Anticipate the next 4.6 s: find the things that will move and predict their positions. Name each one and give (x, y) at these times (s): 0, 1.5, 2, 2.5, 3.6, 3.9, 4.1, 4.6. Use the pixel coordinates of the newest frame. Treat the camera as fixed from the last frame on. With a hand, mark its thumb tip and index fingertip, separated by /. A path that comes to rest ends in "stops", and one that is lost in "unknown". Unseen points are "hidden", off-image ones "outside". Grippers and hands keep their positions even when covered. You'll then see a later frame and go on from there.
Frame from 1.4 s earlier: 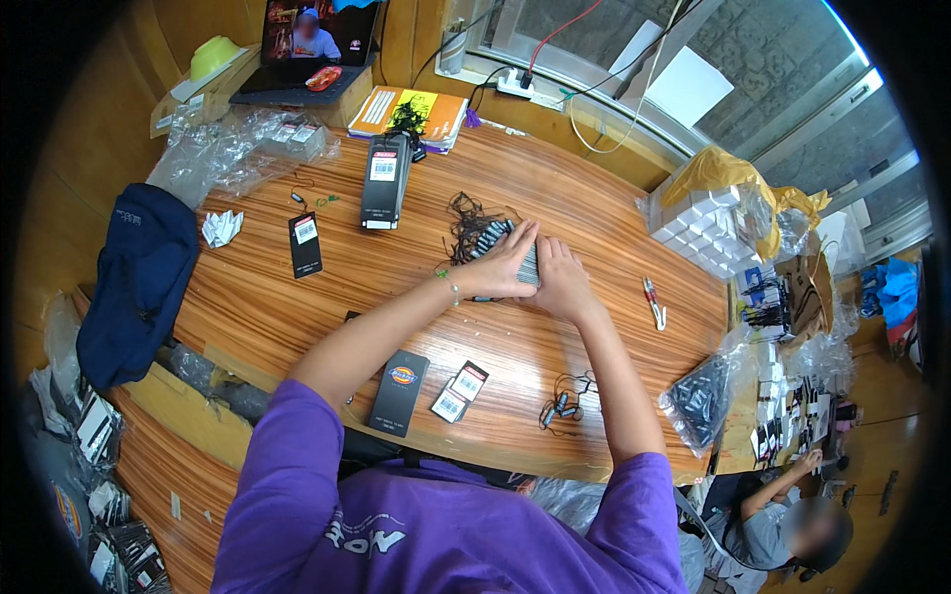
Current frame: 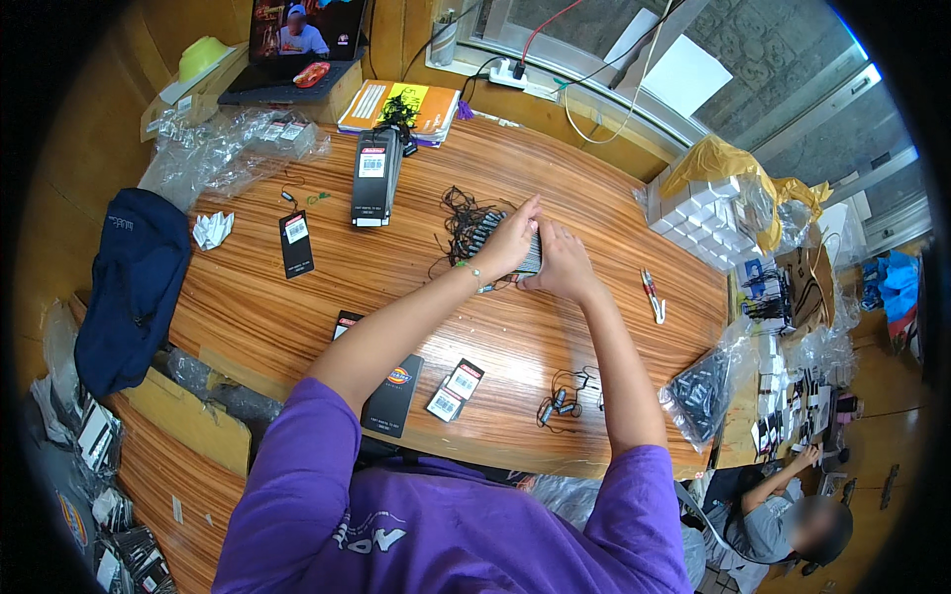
thick bundle of black hang tags with strings: (517, 249) (574, 216) (592, 205) (604, 194) (594, 202) (599, 203) (599, 195) (570, 234)
left hand: (535, 221)/(538, 195) (514, 229)/(511, 222) (551, 220)/(543, 209) (549, 203)/(546, 204) (582, 263)/(609, 198) (591, 269)/(611, 220) (586, 253)/(602, 216) (546, 273)/(560, 211)
right hand: (525, 283)/(538, 224) (601, 217)/(577, 186) (632, 208)/(592, 159) (652, 209)/(611, 142) (629, 190)/(586, 149) (639, 207)/(598, 153) (641, 210)/(601, 144) (582, 267)/(585, 209)

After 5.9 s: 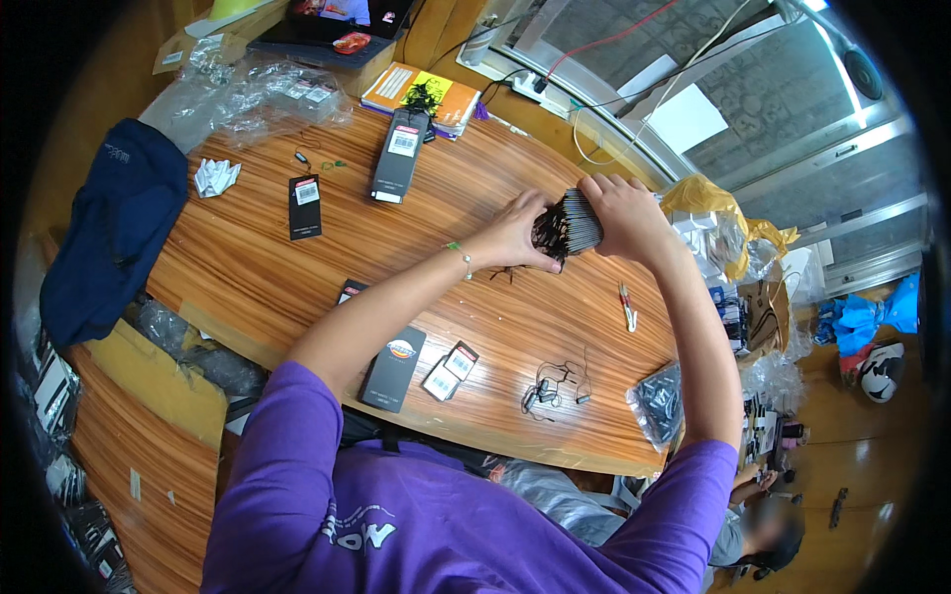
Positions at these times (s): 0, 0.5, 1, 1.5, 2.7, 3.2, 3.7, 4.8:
thick bundle of black hang tags with strings: (576, 223) (603, 211) (611, 227) (611, 244) (558, 256) (558, 264) (578, 193) (581, 186)
left hand: (555, 266)/(552, 198) (581, 262)/(573, 241) (578, 252)/(574, 242) (580, 240)/(574, 236) (607, 226)/(601, 198) (576, 260)/(584, 236) (540, 201)/(537, 149) (586, 259)/(559, 161)
right hand: (602, 238)/(592, 195) (622, 245)/(609, 184) (616, 256)/(608, 194) (609, 270)/(600, 216) (535, 260)/(573, 229) (522, 268)/(564, 239) (582, 225)/(594, 165) (632, 213)/(595, 150)

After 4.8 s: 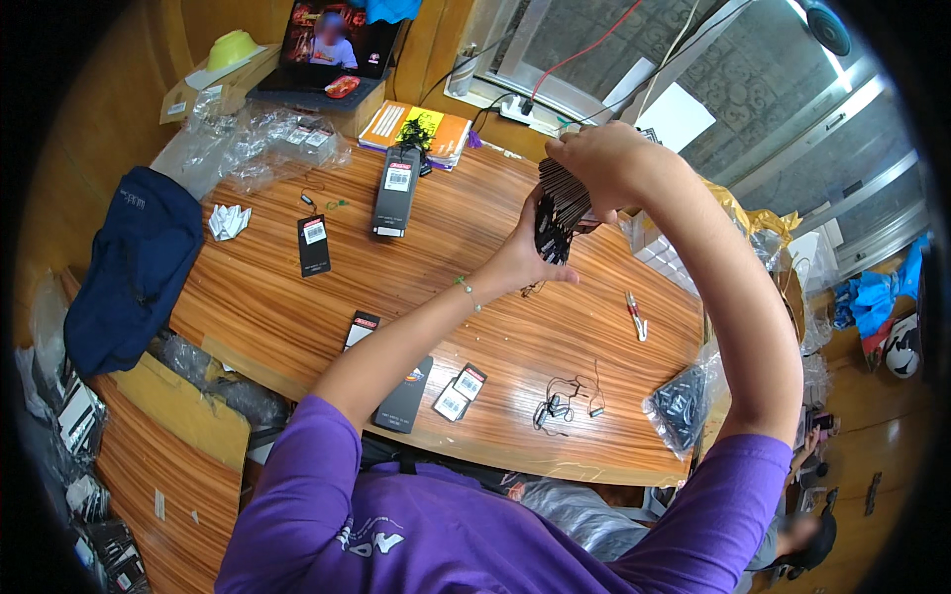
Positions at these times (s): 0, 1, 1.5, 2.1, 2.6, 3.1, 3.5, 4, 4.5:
thick bundle of black hang tags with strings: (565, 200) (591, 236) (461, 230) (442, 223) (441, 218) (443, 217) (449, 217) (448, 215) (461, 212)
left hand: (580, 271)/(543, 180) (506, 182)/(495, 199) (474, 135)/(475, 145) (450, 140)/(448, 154) (458, 142)/(454, 152) (487, 158)/(457, 145) (494, 144)/(464, 132) (502, 118)/(491, 117) (459, 260)/(452, 184)
right hand: (616, 220)/(573, 163) (590, 268)/(569, 209) (456, 215)/(466, 199) (434, 204)/(447, 202) (439, 198)/(448, 202) (436, 202)/(448, 197) (438, 203)/(451, 200) (441, 199)/(447, 206) (447, 194)/(448, 203)

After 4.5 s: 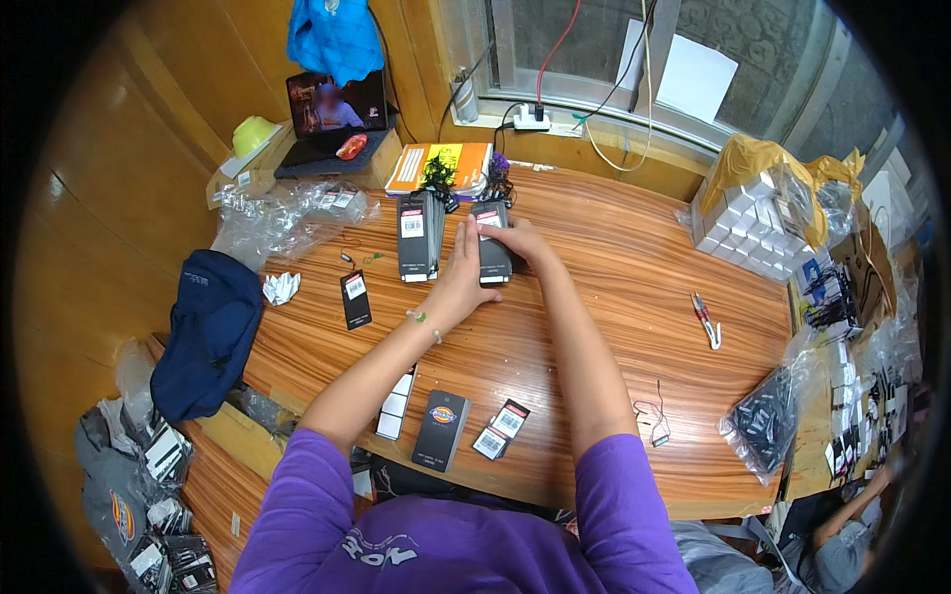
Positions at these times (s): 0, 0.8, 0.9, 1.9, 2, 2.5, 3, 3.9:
small black tag with barcode sticker: (510, 419) (510, 419) (510, 419) (506, 429) (503, 430) (500, 431) (505, 429) (472, 437)
black string with plastic seal: (660, 438) (660, 438) (660, 438) (660, 438) (660, 438) (660, 438) (660, 438) (639, 433)
left hand: (497, 292)/(469, 219) (499, 290)/(461, 220) (498, 290)/(459, 220) (414, 418)/(412, 381) (409, 417)/(405, 381) (414, 410)/(408, 381) (445, 430)/(447, 389) (456, 426)/(458, 399)
right hand: (478, 226)/(489, 232) (486, 216)/(498, 222) (488, 215)/(501, 222) (495, 455)/(506, 434) (493, 456)/(505, 433) (496, 452)/(503, 432) (506, 440)/(517, 414) (631, 414)/(634, 409)

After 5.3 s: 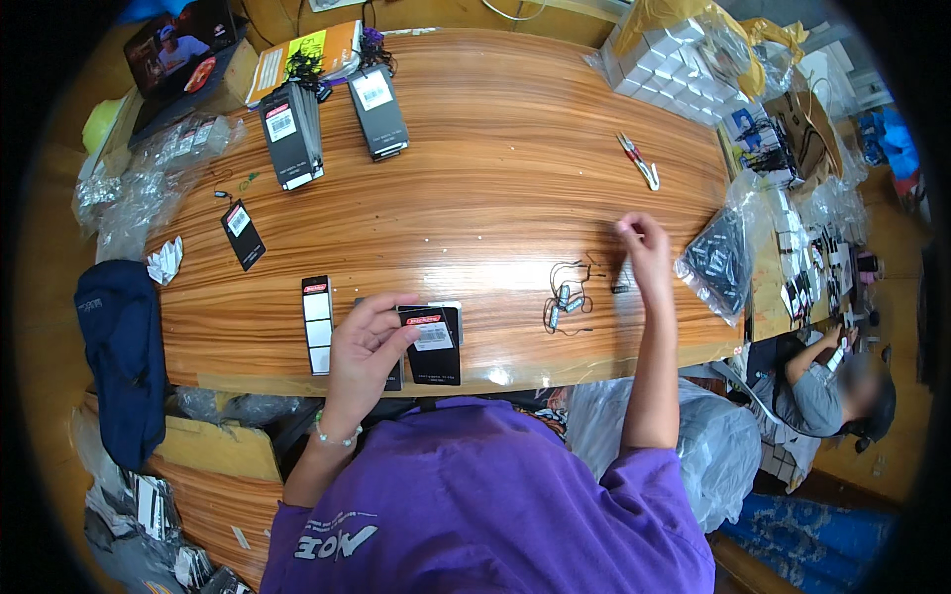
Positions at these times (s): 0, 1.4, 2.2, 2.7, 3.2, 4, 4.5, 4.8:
small black tag with barcode sticker: (432, 345) (465, 288) (494, 280) (518, 274) (535, 292) (490, 286) stops
long grey Dickies logo tag: (383, 334) (469, 255) (459, 242) hidden hidden hidden hidden hidden
narrow white tag with red and black header: (316, 324) (316, 324) (316, 324) (316, 324) (314, 331) (455, 245) (474, 233) (422, 197)
black string with plastic seal: (620, 287) (494, 262) (532, 257) (573, 258) (562, 258) (490, 228) (499, 220) (502, 233)
left hand: (416, 330)/(412, 299) (471, 272)/(465, 254) (485, 289)/(505, 277) (342, 280)/(328, 235) (309, 312)/(297, 281) (475, 255)/(474, 236) (489, 254)/(485, 238) (475, 253)/(487, 236)
right hand: (618, 222)/(620, 227) (486, 265)/(494, 256) (543, 232)/(541, 229) (635, 231)/(628, 223) (572, 234)/(577, 202) (495, 233)/(503, 222) (508, 225)/(513, 202) (508, 213)/(494, 217)

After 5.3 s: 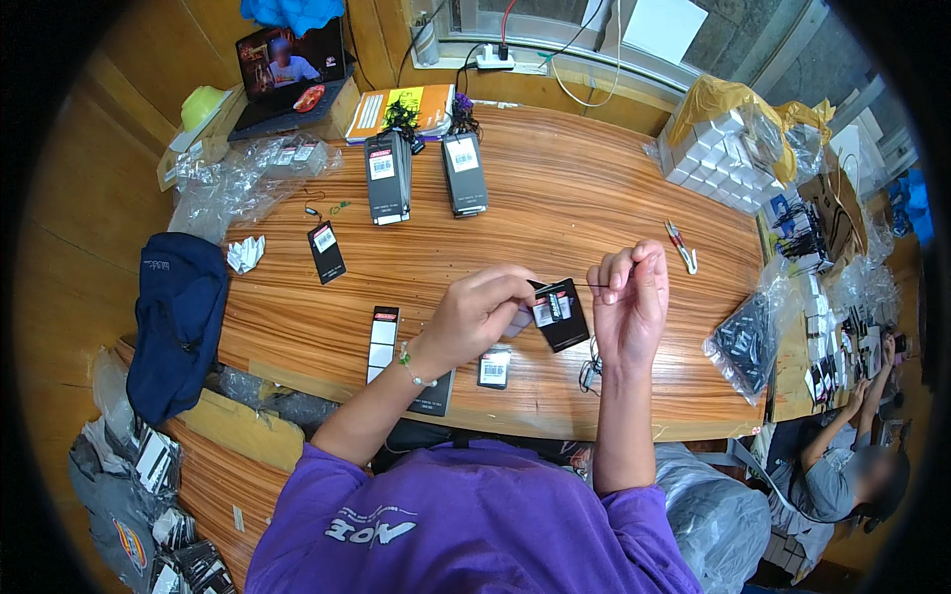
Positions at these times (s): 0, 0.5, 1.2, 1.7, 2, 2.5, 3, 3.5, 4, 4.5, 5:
small black tag with barcode sticker: (560, 316) (530, 294) (517, 313) (524, 324) (525, 345) (521, 324) (538, 285) (513, 265) (523, 261) stops
long grey Dickies logo tag: (547, 291) hidden hidden hidden hidden hidden (522, 317) (502, 287) (514, 285) stops
narrow white tag with red and black header: (538, 290) hidden hidden hidden hidden hidden (521, 340) (503, 315) stops
black string with plastic seal: (562, 298) (536, 288) (541, 291) (536, 304) (541, 312) (529, 254) (575, 225) (524, 210) (534, 214) stops
left hand: (516, 302)/(529, 297) (535, 293)/(529, 275) (530, 283)/(529, 277) (533, 292)/(533, 285) (537, 295)/(537, 299) (541, 258)/(532, 234) (535, 275)/(539, 252) (510, 257)/(511, 241) (444, 298)/(437, 239) (416, 321)/(405, 272) (410, 322)/(405, 282)
right hand: (656, 256)/(641, 254) (611, 259)/(606, 238) (552, 294)/(561, 277) (544, 303)/(557, 292) (543, 312)/(553, 300) (547, 281)/(529, 295) (589, 203)/(571, 214) (525, 144)/(517, 158) (808, 244)/(807, 240) (766, 300)/(773, 293) (766, 297)/(770, 294)

